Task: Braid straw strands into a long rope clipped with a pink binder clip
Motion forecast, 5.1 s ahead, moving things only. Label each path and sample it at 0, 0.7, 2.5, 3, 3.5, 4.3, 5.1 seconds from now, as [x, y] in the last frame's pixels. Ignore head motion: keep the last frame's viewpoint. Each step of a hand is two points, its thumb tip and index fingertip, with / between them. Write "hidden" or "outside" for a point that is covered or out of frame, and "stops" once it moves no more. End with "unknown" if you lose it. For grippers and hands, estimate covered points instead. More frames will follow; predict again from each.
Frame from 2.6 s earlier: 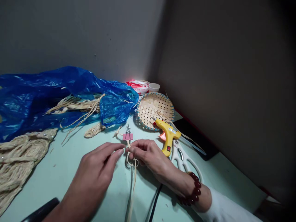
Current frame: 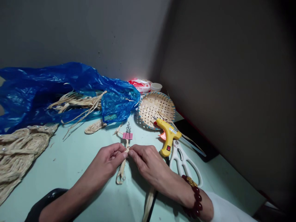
single straw strand: [184, 136] [184, 136] [184, 136] [174, 116] [170, 114] [162, 134] [150, 161]
left hand: [132, 154]/[127, 159] [124, 160]/[125, 168] [132, 153]/[127, 157] unknown
right hand: [130, 151]/[133, 165] [129, 152]/[136, 165] [136, 161]/[136, 164] [174, 119]/[173, 121] [173, 116]/[170, 119] [153, 133]/[151, 137] [146, 167]/[143, 162]

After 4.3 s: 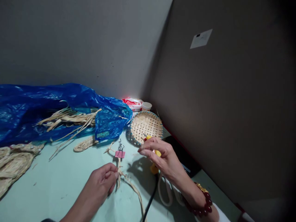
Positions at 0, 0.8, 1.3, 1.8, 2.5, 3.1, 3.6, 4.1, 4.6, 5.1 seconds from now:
single straw strand: [150, 151] [139, 179] [134, 182] [132, 189] [132, 191] [125, 190] [124, 191] [130, 202] [134, 197] hidden
left hand: [123, 169]/[119, 177] [122, 169]/[118, 175] [123, 170]/[120, 175] [123, 168]/[120, 171] [123, 169]/[120, 170] [124, 169]/[123, 169] [121, 169]/[121, 168] [121, 169]/[122, 167] [122, 170]/[120, 170] [120, 170]/[118, 175]
right hand: [142, 150]/[141, 154] [135, 185]/[133, 180] [136, 184]/[137, 194] [138, 195]/[137, 201] [140, 199]/[140, 208] [135, 192]/[126, 182] [124, 191]/[129, 196] [123, 170]/[122, 171] [124, 169]/[125, 176] [124, 169]/[126, 177]

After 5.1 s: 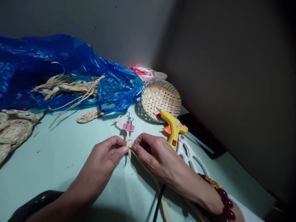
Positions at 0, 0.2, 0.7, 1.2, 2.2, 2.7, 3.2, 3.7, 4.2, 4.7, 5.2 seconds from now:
left hand: [130, 146]/[128, 151] [133, 147]/[128, 152] [134, 151]/[128, 154] [133, 147]/[128, 150] [133, 145]/[129, 147] [135, 151]/[127, 149] [129, 148]/[124, 142] [127, 150]/[124, 144] [130, 146]/[125, 151] [127, 149]/[126, 154] [126, 163]/[131, 164]
right hand: [136, 145]/[138, 154] [137, 147]/[140, 155] [136, 159]/[132, 167] [132, 163]/[129, 167] [134, 149]/[129, 147] [130, 147]/[133, 155] [146, 163]/[144, 169] [157, 150]/[150, 149] [127, 148]/[128, 151] [131, 147]/[128, 158] [130, 149]/[131, 163]

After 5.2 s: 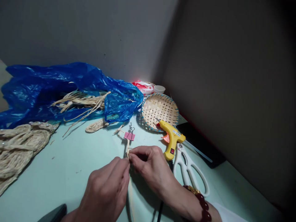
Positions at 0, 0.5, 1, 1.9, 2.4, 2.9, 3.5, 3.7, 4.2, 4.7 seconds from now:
straw braid with pink binder clip: [128, 154] [129, 155] [130, 155] [132, 154] [134, 152] [134, 152] [132, 154] stops
left hand: [127, 169]/[132, 170] [134, 182]/[136, 168] [135, 158]/[137, 156] [132, 159]/[130, 156] [129, 168]/[129, 156] [127, 152]/[123, 158] [131, 154]/[130, 159] [136, 155]/[133, 157] [131, 155]/[130, 161] [132, 160]/[128, 169]
right hand: [131, 157]/[131, 169] [128, 158]/[129, 163] [132, 157]/[127, 161] [136, 154]/[133, 161] [136, 153]/[134, 158] [136, 152]/[133, 158] [134, 152]/[132, 151] [133, 153]/[133, 155] [133, 155]/[131, 159] [135, 157]/[133, 159]

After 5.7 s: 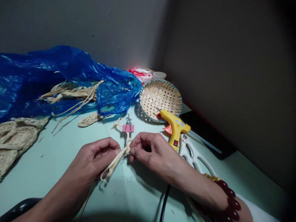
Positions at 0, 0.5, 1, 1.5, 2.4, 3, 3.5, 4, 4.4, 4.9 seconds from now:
left hand: [128, 149]/[121, 157] [123, 149]/[120, 154] [127, 148]/[125, 156] [123, 157]/[121, 164] [116, 181]/[130, 162] unknown
right hand: [133, 151]/[131, 155] [132, 152]/[131, 154] [135, 150]/[132, 154] [126, 151]/[125, 154] [130, 154]/[128, 156] [123, 155]/[126, 152] [127, 153]/[128, 151] [132, 154]/[126, 159] [134, 159]/[130, 154] [131, 161]/[139, 172]

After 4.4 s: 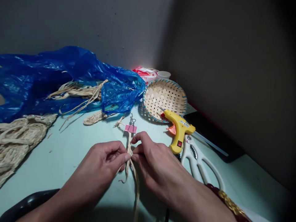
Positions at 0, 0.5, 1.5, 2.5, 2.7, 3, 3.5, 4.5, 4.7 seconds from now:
left hand: [131, 153]/[124, 168] [129, 155]/[123, 169] [131, 153]/[127, 162] [135, 153]/[134, 149] [135, 154]/[136, 151] [134, 159]/[136, 152] [133, 157]/[130, 165] [129, 155]/[122, 169] [129, 156]/[124, 167]
right hand: [137, 158]/[133, 153] [134, 160]/[142, 171] [149, 148]/[151, 156] [140, 147]/[139, 152] [134, 151]/[136, 156] [134, 154]/[136, 156] [135, 154]/[132, 157] [135, 158]/[135, 166] [133, 160]/[132, 167]

